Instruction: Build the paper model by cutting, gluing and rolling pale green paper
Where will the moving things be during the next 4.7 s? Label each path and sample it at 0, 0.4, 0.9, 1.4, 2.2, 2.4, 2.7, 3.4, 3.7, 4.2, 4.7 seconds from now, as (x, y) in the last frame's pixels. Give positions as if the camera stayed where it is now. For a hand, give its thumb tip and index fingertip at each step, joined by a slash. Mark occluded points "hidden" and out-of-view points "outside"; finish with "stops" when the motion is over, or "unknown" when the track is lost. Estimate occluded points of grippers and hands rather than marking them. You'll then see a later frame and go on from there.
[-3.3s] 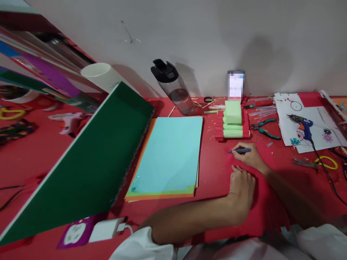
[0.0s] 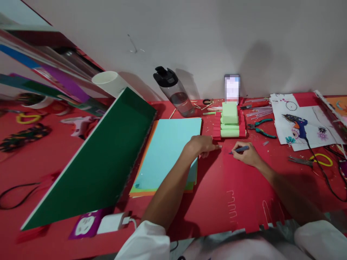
dark blue-grey pen: (240, 149) (268, 143) (249, 137) (248, 136) (262, 147) (250, 145) (258, 142) (250, 145) (250, 146) (259, 140) (245, 127)
left hand: (223, 148)/(206, 158) (222, 143)/(206, 156) (217, 139)/(212, 134) (214, 139)/(209, 134) (235, 149)/(236, 149) (241, 148)/(239, 149) (237, 143)/(232, 148) (236, 147)/(232, 151) (237, 148)/(232, 153) (227, 148)/(227, 148) (224, 150)/(226, 148)
right hand: (233, 152)/(233, 153) (259, 137)/(253, 135) (243, 137)/(242, 133) (244, 134)/(242, 131) (255, 145)/(255, 144) (240, 145)/(244, 142) (250, 138)/(245, 136) (242, 144)/(243, 146) (242, 145)/(242, 146) (250, 138)/(248, 138) (251, 136)/(246, 128)

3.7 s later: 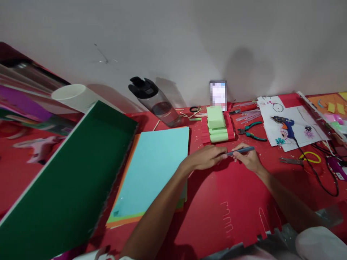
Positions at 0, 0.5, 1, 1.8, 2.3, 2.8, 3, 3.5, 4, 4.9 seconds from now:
dark blue-grey pen: (241, 151) (250, 144) (236, 131) stops
scissors with yellow and red handles: (301, 161) (301, 161) (301, 161) (301, 161) (301, 161) (301, 161) (301, 161) (292, 154) (285, 147) (255, 150)
left hand: (229, 156)/(224, 161) (218, 156)/(219, 156) (215, 158)/(218, 156) (217, 163)/(218, 159) (209, 162)/(215, 157) (209, 160)/(216, 152) (209, 160)/(216, 153) (210, 161)/(218, 154) (210, 160)/(217, 154) (241, 156)/(240, 155)
right hand: (233, 152)/(233, 152) (241, 143)/(239, 144) (243, 140)/(237, 133) (232, 150)/(230, 150) (235, 151)/(234, 150) (284, 164)/(283, 160) (277, 161)/(278, 160) (262, 148)/(258, 149) (281, 122)/(276, 127) (266, 130)/(260, 131)

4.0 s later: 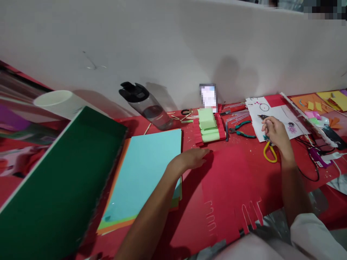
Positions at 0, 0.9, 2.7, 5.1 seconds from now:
red paper sheet: (230, 190) (230, 190) (217, 143) (217, 128)
scissors with yellow and red handles: (269, 142) (243, 144) (245, 140) (220, 150)
left hand: (203, 160)/(210, 154) (232, 152)/(231, 152) (193, 135)/(188, 135) (210, 132)/(211, 126)
right hand: (265, 119)/(262, 124) (251, 126)/(247, 128) (262, 148)/(236, 157) (223, 158)/(217, 155)

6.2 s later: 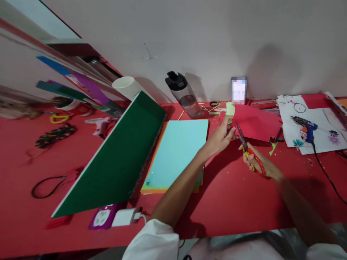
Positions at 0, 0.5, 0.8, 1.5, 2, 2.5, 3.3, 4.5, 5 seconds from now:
red paper sheet: (251, 125) (250, 125) (250, 125) (249, 125) (250, 125) (251, 125) (250, 125) (227, 118) (229, 119)
right hand: (246, 154)/(239, 151) (241, 156)/(239, 152) stops

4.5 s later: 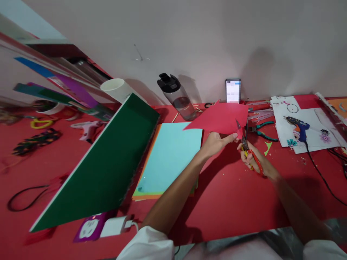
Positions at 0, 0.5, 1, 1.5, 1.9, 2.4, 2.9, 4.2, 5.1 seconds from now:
red paper sheet: (222, 120) (223, 121) (223, 121) (224, 121) (224, 121) (225, 120) (222, 110) (229, 160) (223, 153)
scissors with yellow and red handles: (245, 145) (244, 145) (243, 146) (244, 146) (245, 146) (246, 146) (251, 155) (246, 151) (256, 138)
left hand: (240, 134)/(237, 138) (237, 132)/(235, 142) (234, 128)/(234, 141) (237, 130)/(235, 145) (236, 131)/(236, 145) (236, 131)/(234, 142) (220, 121)/(215, 115) (217, 127)/(215, 129) (210, 122)/(209, 124)
right hand: (247, 154)/(238, 152) (243, 155)/(237, 153) (241, 154)/(238, 154) (243, 156)/(237, 153) (241, 154)/(237, 152) (242, 153)/(239, 152) (268, 166)/(246, 166) (249, 154)/(237, 162) (250, 138)/(245, 136)

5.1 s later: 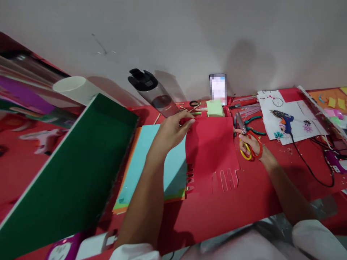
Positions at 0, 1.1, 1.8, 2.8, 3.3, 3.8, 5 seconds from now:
red paper sheet: (211, 152) (235, 153) (235, 162) (236, 160) (236, 160) (236, 161) (237, 156)
scissors with yellow and red handles: (245, 134) (258, 125) (237, 147) (225, 150) stops
left hand: (195, 120)/(194, 123) (213, 126)/(210, 130) (214, 127)/(211, 127) (212, 126)/(213, 128) (214, 128)/(215, 125) (215, 128)/(215, 126) (214, 127)/(212, 126)
right hand: (238, 134)/(233, 132) (250, 131)/(254, 128) (250, 151)/(229, 160) (225, 153)/(217, 158) (226, 150)/(217, 157) (230, 153)/(218, 158) (223, 152)/(218, 155)

